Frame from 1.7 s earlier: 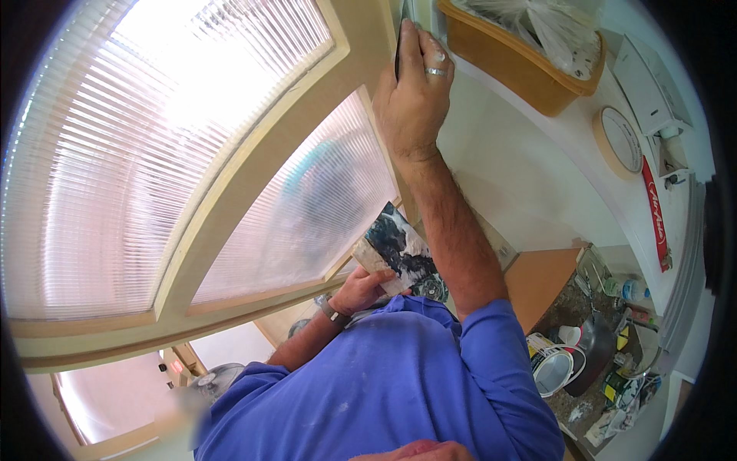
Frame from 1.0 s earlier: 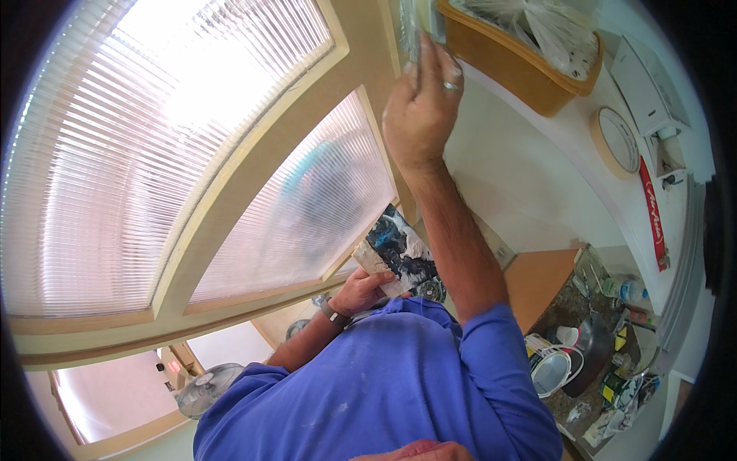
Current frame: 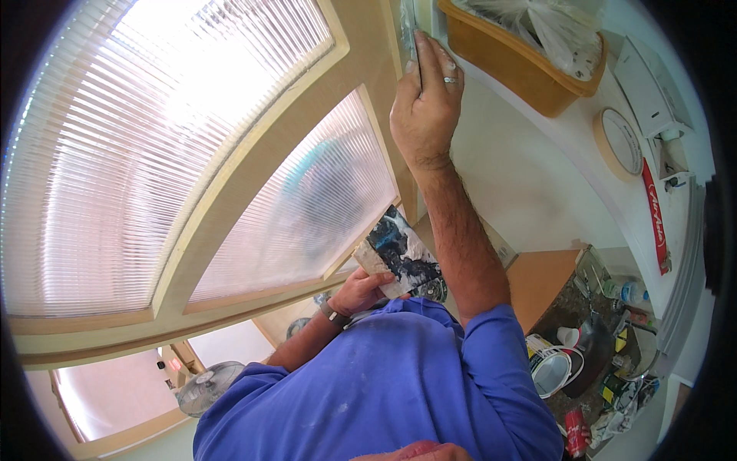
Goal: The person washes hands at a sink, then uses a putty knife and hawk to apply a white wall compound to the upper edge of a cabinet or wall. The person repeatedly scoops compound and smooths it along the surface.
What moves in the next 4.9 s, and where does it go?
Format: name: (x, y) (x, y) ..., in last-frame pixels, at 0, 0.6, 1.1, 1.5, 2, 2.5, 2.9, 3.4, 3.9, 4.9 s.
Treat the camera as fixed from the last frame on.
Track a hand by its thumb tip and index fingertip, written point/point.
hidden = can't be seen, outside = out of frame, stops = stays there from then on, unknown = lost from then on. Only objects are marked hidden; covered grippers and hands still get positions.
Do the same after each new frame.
small dark metal scraper blade: (411, 37) (413, 4) (397, 1) outside (411, 17) outside outside (436, 89) (455, 210) (453, 130)
wide putty blade with taped grip: (395, 251) (397, 250) (397, 253) (399, 254) (398, 254) (396, 254) (395, 254) (396, 254) (392, 235) (393, 253)
left hand: (389, 275)/(401, 262) (390, 277)/(402, 259) (389, 279)/(402, 260) (389, 279)/(401, 263) (389, 281)/(402, 263) (386, 279)/(399, 263) (386, 280)/(400, 264) (386, 279)/(399, 261) (371, 246)/(389, 228) (374, 263)/(390, 241)
right hand: (413, 68)/(418, 37) (416, 31)/(424, 1) (379, 45)/(399, 6) (392, 32)/outside (408, 45)/(425, 11) (400, 25)/outside (404, 26)/outside (429, 108)/(441, 78) (471, 226)/(465, 204) (470, 136)/(457, 126)

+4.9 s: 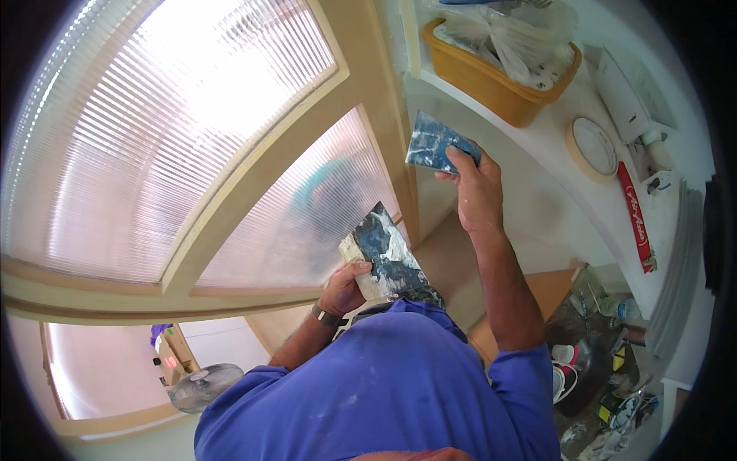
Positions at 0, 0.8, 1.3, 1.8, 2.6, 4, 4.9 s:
small dark metal scraper blade: (439, 145) (385, 47) (386, 47) (392, 77) (381, 43) (470, 179) (432, 229)
wide putty blade with taped grip: (386, 257) (383, 269) (384, 272) (386, 272) (386, 271) (381, 249) (352, 223)
left hand: (368, 265)/(384, 247) (368, 280)/(385, 266) (371, 282)/(387, 267) (372, 282)/(388, 268) (373, 280)/(388, 265) (367, 267)/(380, 252) (354, 250)/(357, 224)
right hand: (452, 150)/(443, 141) (415, 61)/(400, 56) (408, 58)/(396, 57) (410, 87)/(401, 86) (409, 56)/(395, 51) (488, 190)/(481, 182) (457, 245)/(442, 229)

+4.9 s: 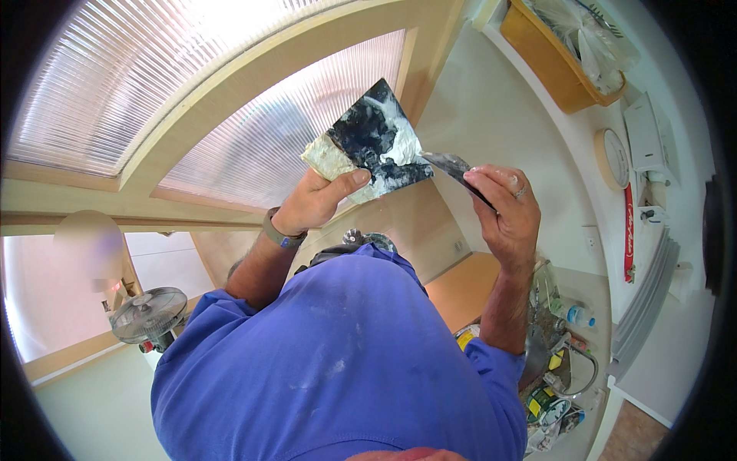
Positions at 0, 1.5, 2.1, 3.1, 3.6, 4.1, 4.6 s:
small dark metal scraper blade: (457, 173) outside outside outside outside outside (449, 6)
wide putty blade with taped grip: (370, 144) (349, 187) (358, 188) (360, 192) (360, 188) stops
left hand: (364, 173)/(374, 146) (341, 209)/(349, 189) (351, 213)/(360, 192) (350, 216)/(360, 201) (348, 215)/(356, 191) (351, 209)/(362, 190) (351, 209)/(365, 188)
right hand: (475, 198)/(471, 176) outside outside outside outside outside (467, 23)/(457, 17)

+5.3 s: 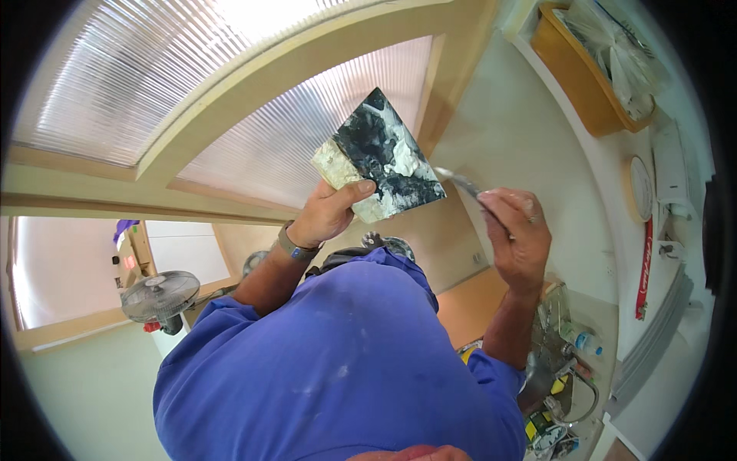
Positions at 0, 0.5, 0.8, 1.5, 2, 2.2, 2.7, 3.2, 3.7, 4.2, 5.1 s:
small dark metal scraper blade: (464, 187) (470, 202) (463, 209) (455, 192) (545, 65) (546, 52) (561, 37) outside outside outside outside
wide putty blade with taped grip: (378, 159) (387, 173) (385, 180) (388, 178) (396, 179) (395, 178) (388, 181) (369, 189) (369, 190) (369, 191) (375, 196)
left hand: (368, 187)/(378, 152) (379, 205)/(391, 171) (377, 211)/(391, 181) (378, 207)/(394, 185) (382, 203)/(400, 172) (380, 203)/(396, 174) (374, 205)/(386, 171) (357, 213)/(365, 177) (357, 215)/(367, 181) (356, 212)/(366, 183) (361, 220)/(373, 190)
right hand: (485, 213)/(485, 197) (488, 234)/(482, 212) (480, 244)/(476, 221) (476, 225)/(472, 207) (566, 99)/(567, 82) (565, 81)/(570, 64) (591, 68)/(589, 53) outside outside outside outside

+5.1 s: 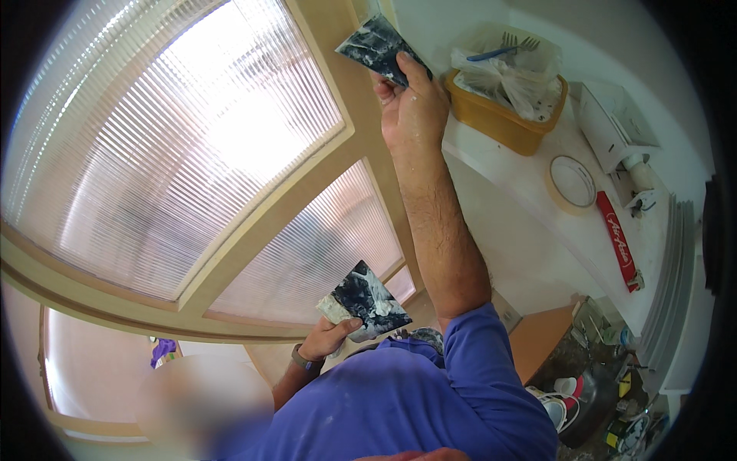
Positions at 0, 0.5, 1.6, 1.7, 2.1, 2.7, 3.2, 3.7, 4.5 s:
small dark metal scraper blade: (380, 50) (385, 83) (377, 62) (379, 71) (388, 108) (440, 208) (391, 80) (381, 55) (388, 102)
right hand: (405, 56)/(400, 54) (407, 91)/(401, 89) (402, 70)/(394, 68) (402, 79)/(395, 77) (410, 113)/(403, 110) (458, 201)/(447, 190) (420, 91)/(410, 85) (410, 61)/(399, 57) (409, 111)/(402, 109)

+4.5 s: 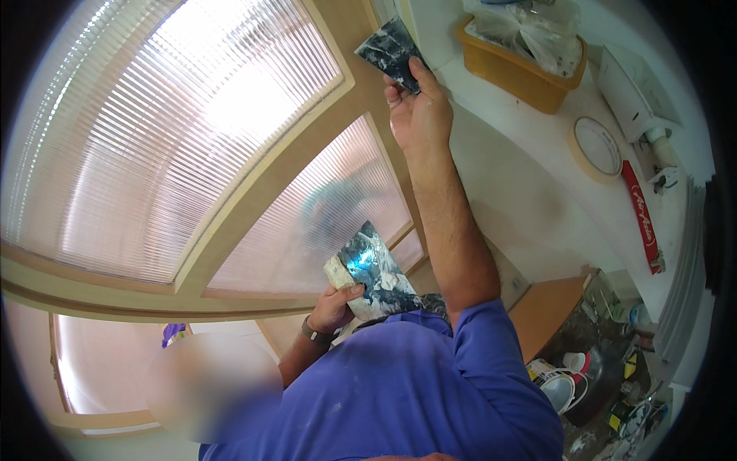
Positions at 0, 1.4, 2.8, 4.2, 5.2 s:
small dark metal scraper blade: (391, 53) (466, 256) (452, 253) (447, 244) (448, 243)
wide putty blade with taped grip: (371, 274) (409, 241) (411, 263) (384, 235) (393, 255)
left hand: (359, 287)/(370, 263) (407, 262)/(413, 243) (392, 264)/(414, 256) (376, 253)/(384, 230) (379, 266)/(396, 249)
right hand: (416, 62)/(408, 60) (482, 260)/(475, 257) (473, 274)/(461, 262) (471, 258)/(463, 247) (474, 261)/(459, 246)

